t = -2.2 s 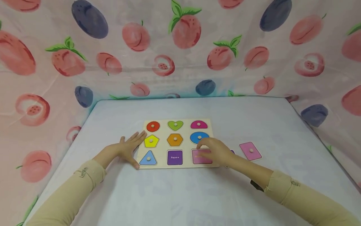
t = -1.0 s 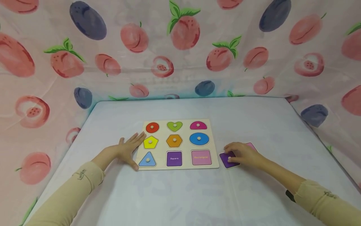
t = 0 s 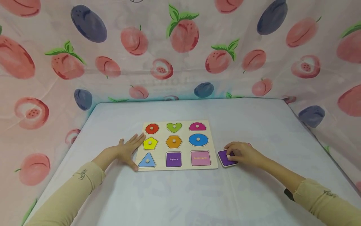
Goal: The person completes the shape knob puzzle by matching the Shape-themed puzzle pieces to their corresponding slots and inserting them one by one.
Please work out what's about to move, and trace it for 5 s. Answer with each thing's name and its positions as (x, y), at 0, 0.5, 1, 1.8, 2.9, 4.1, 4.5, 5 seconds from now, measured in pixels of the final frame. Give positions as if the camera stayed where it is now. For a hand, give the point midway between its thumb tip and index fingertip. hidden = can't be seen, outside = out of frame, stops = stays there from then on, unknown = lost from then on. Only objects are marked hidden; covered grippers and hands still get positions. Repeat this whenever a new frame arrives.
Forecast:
purple square puzzle piece: (228, 158) (219, 153) (205, 150) (181, 151) (174, 159) stops
right hand: (228, 158) (218, 153) (205, 150) (182, 151) (173, 159) (174, 158) (184, 157) (203, 154)

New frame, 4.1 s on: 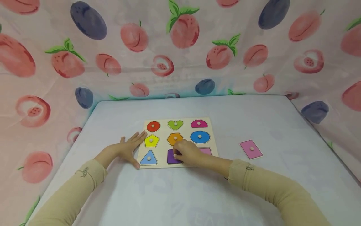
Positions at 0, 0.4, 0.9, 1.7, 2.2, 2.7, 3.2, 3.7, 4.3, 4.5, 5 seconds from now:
pink rectangle puzzle piece: (251, 149) (251, 149) (251, 149) (251, 149) (251, 149) (251, 148) (251, 149) (250, 148) (238, 146) (231, 146) (216, 145)
right hand: (176, 156) (186, 155) (205, 153) (234, 147) (247, 145) (250, 148) (250, 150) (250, 149) (239, 147) (232, 146) (218, 145)

